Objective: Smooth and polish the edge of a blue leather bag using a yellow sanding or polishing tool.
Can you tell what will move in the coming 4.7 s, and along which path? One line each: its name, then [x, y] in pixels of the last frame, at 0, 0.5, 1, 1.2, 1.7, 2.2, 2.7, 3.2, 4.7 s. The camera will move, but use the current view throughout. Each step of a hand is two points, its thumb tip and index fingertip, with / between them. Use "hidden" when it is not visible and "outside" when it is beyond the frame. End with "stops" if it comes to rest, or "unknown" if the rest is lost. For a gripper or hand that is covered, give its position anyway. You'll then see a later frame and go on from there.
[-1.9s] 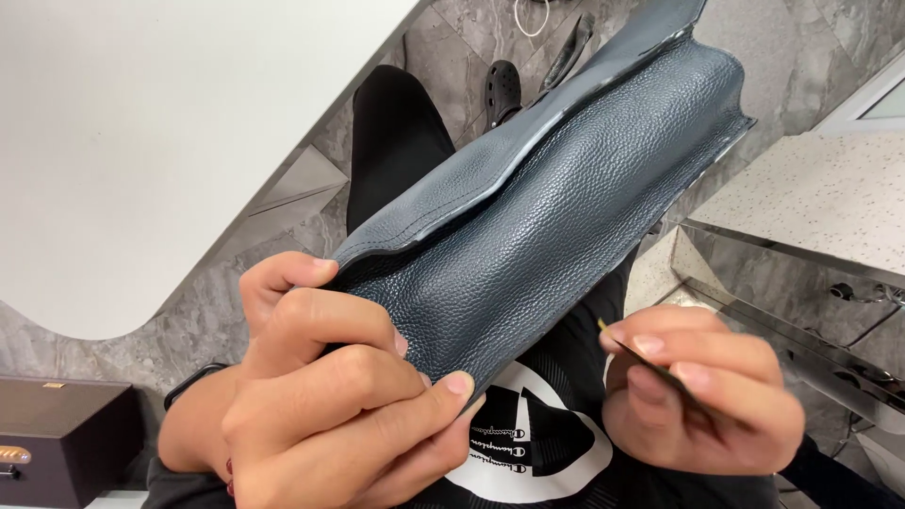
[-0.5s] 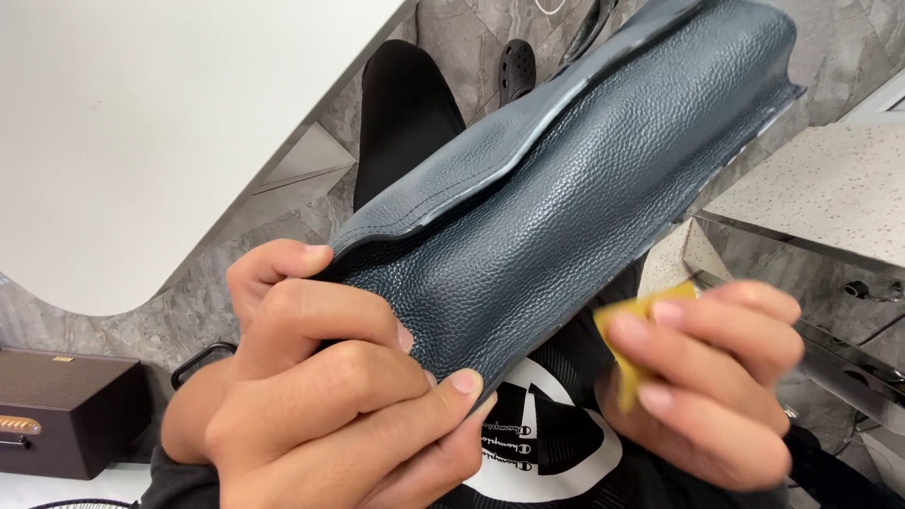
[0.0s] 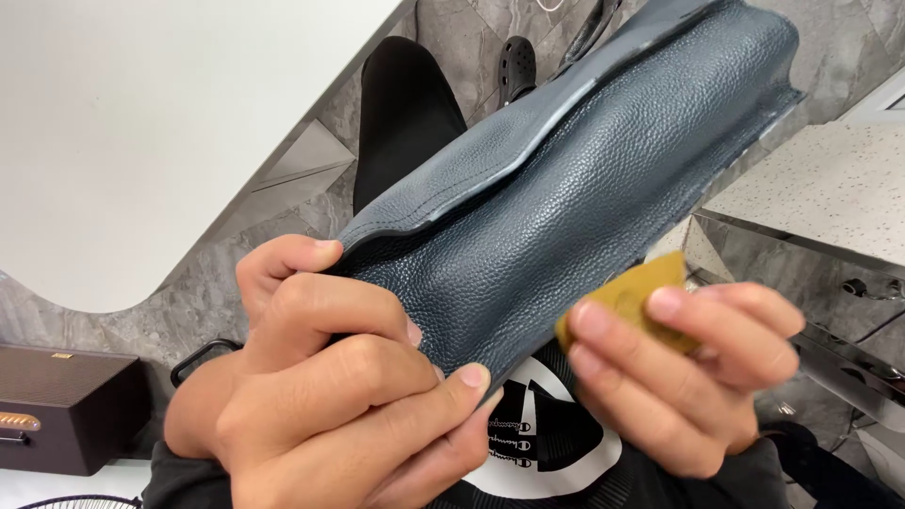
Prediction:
blue leather bag: [554, 195] [559, 190] [563, 196] [568, 197] [569, 180] [559, 181] [563, 182] [570, 194] [566, 192]
yellow sandpaper piece: [629, 304] [617, 297] [618, 311] [618, 310] [598, 337] [588, 318] [570, 328] [592, 338] [571, 345]
right hand: [575, 396]/[579, 373] [576, 401]/[575, 371] [575, 378]/[580, 360] [567, 388]/[571, 371] [575, 304]/[607, 294] [580, 308]/[591, 296] [571, 305]/[574, 290] [558, 318]/[568, 310] [526, 389]/[529, 381]

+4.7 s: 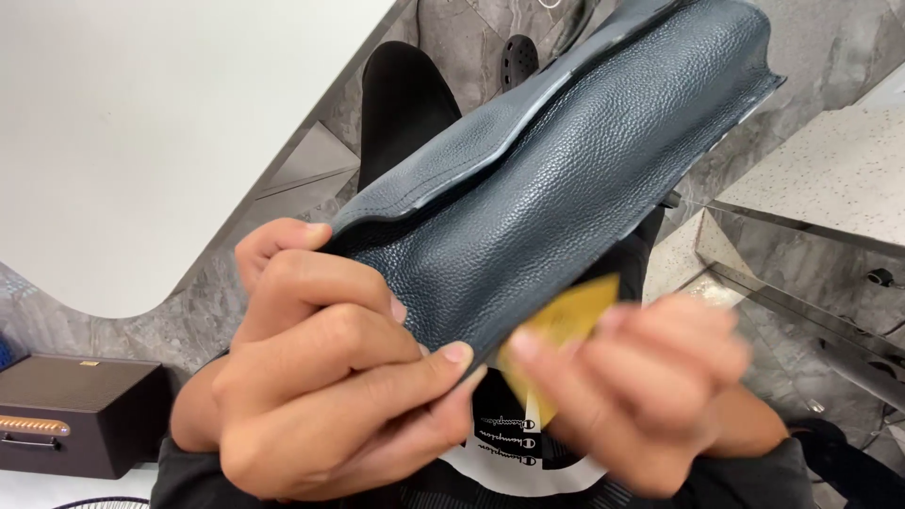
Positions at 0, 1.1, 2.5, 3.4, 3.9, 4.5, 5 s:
blue leather bag: [544, 181] [576, 227] [587, 221] [410, 172] [219, 117] [221, 106] [264, 106]
yellow sandpaper piece: [559, 332] [847, 256] [856, 238] [622, 49] [397, 232] [350, 196] [364, 199]
left hand: [482, 377]/[451, 345] [347, 365]/[318, 354] [372, 377]/[353, 361] [252, 291]/[229, 280] [231, 270]/[192, 270] [243, 291]/[198, 277] [263, 304]/[226, 286]
right hand: [517, 377]/[518, 366] [784, 256]/[786, 248] [817, 253]/[801, 238] [620, 80]/[607, 77] [410, 233]/[371, 217] [347, 232]/[307, 223] [367, 240]/[313, 235]

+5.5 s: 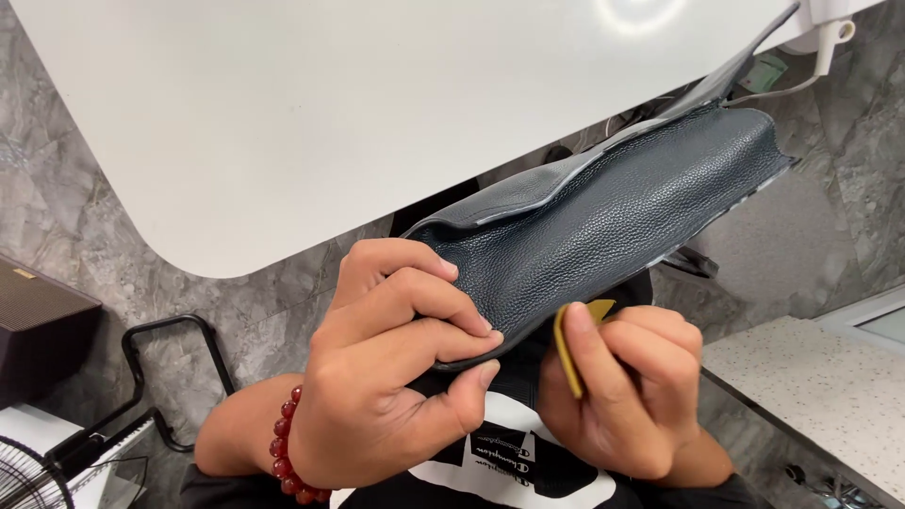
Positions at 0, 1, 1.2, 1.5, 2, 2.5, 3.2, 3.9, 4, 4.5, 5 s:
blue leather bag: [594, 219] [605, 226] [603, 223] [606, 223] [614, 223] [609, 223] [600, 225] [593, 222] [594, 224] [584, 223] [578, 221]
yellow sandpaper piece: [578, 336] [592, 320] [561, 336] [571, 330] [579, 335] [574, 336] [586, 328] [552, 346] [543, 351] [546, 352] [556, 354]
left hand: [486, 359]/[483, 341] [497, 370]/[498, 352] [492, 367]/[492, 349] [489, 365]/[493, 346] [497, 372]/[499, 356] [491, 373]/[491, 358] [489, 369]/[495, 357] [486, 366]/[484, 357] stops
right hand: [559, 325]/[575, 307] [594, 327]/[582, 308] [545, 340]/[558, 324] [552, 334]/[560, 321] [565, 348]/[572, 325] [566, 346]/[567, 324] [587, 327]/[585, 311] [556, 363]/[538, 340] [535, 368]/[526, 351] [533, 360]/[528, 345] [529, 362]/[528, 351]

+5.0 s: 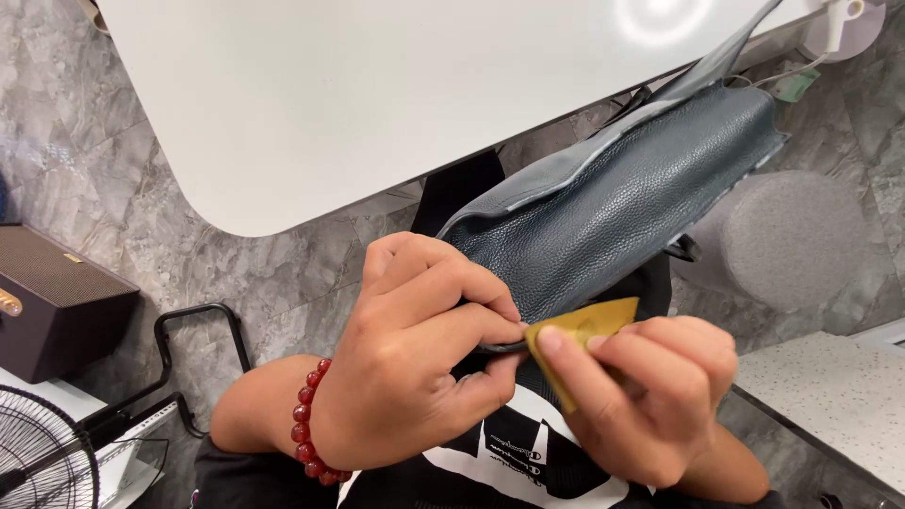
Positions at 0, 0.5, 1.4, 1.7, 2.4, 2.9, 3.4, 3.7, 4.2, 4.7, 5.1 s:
blue leather bag: [605, 202] [609, 202] [617, 203] [619, 205] [597, 250] [598, 260] [597, 250] [601, 251] [604, 246] [605, 257] [607, 254]
yellow sandpaper piece: [577, 336] [600, 332] [584, 344] [583, 354] [658, 344] [651, 343] [647, 351] [613, 364] [635, 350] [639, 343] [623, 349]
left hand: [509, 348]/[509, 338] [512, 354]/[502, 347] [507, 354]/[501, 349] [512, 353]/[505, 345] [516, 403]/[490, 386] [523, 405]/[495, 396] [518, 402]/[498, 392] [518, 402]/[502, 392] [523, 400]/[502, 400] stops
right hand: [550, 345]/[550, 331] [558, 345]/[567, 317] [558, 366]/[550, 329] [551, 383]/[544, 340] [611, 345]/[630, 330] [607, 339]/[622, 321] [631, 359]/[635, 336] [571, 373]/[591, 354] [598, 356]/[614, 334] [604, 354]/[620, 329] [584, 360]/[603, 336]

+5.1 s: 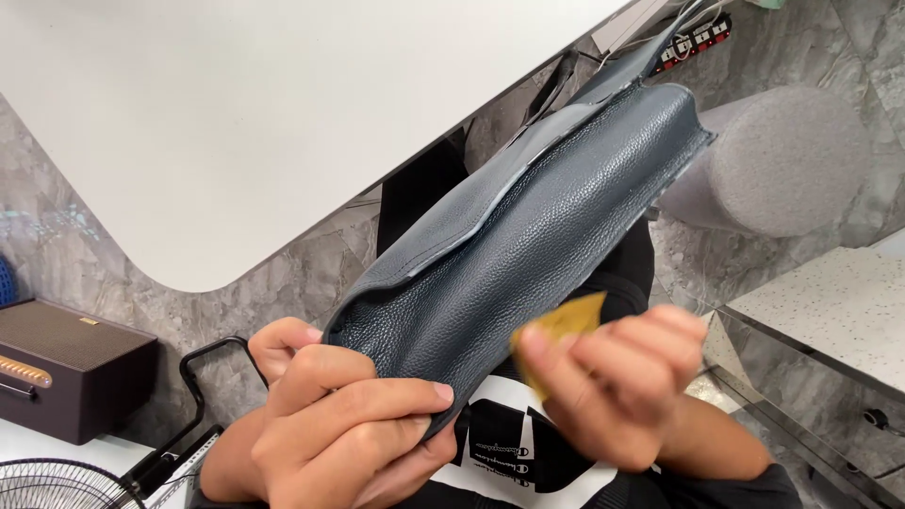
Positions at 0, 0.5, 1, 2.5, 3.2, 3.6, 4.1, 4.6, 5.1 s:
blue leather bag: [516, 245] [510, 247] [491, 232] [490, 250] [492, 257] [494, 267] stops
yellow sandpaper piece: [556, 336] [550, 341] [586, 334] [612, 326] [619, 429] [569, 424] [569, 399] [553, 384] [545, 381]
left hand: [455, 417]/[417, 417] [457, 418]/[413, 416] [476, 384]/[431, 374] [456, 365]/[449, 354] [461, 375]/[440, 362] [472, 396]/[454, 376] [465, 388]/[447, 378] [474, 402]/[450, 380] [463, 389]/[445, 380]
right hand: [525, 353]/[526, 330] [531, 355]/[522, 327] [581, 351]/[571, 321] [556, 392]/[577, 369] [556, 430]/[576, 388] [526, 389]/[547, 406] [557, 418]/[567, 393] [530, 413]/[550, 388] [520, 407]/[542, 393]

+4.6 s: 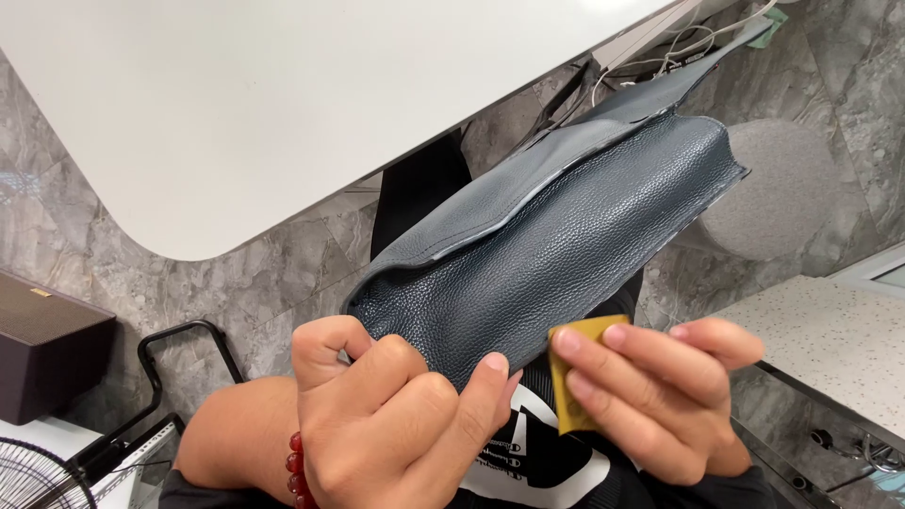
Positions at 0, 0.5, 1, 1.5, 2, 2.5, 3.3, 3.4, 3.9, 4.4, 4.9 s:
blue leather bag: [537, 243] [538, 247] [547, 249] [551, 249] [557, 255] [548, 252] [548, 258] [558, 257] [558, 240] [539, 249] [545, 254]
yellow sandpaper piece: [585, 370] [574, 368] [568, 381] [564, 387] [562, 396] [582, 379] [580, 384] [563, 398] [649, 367] [600, 363] [593, 366]
left hand: [512, 382]/[497, 356] [500, 369]/[490, 357] [502, 374]/[496, 360] [495, 359]/[493, 354] [495, 371]/[495, 362] [488, 364]/[490, 360] [484, 371]/[495, 365] [487, 373]/[494, 369] [486, 364]/[476, 352] [473, 372]/[468, 364] [481, 372]/[483, 370]
right hand: [561, 398]/[582, 374] [548, 393]/[569, 380] [556, 395]/[568, 389] [559, 398]/[568, 402] [560, 409]/[565, 403] [562, 404]/[579, 388] [558, 408]/[577, 393] [580, 394]/[561, 412] [613, 336]/[651, 341] [560, 388]/[574, 345] [559, 396]/[565, 352]

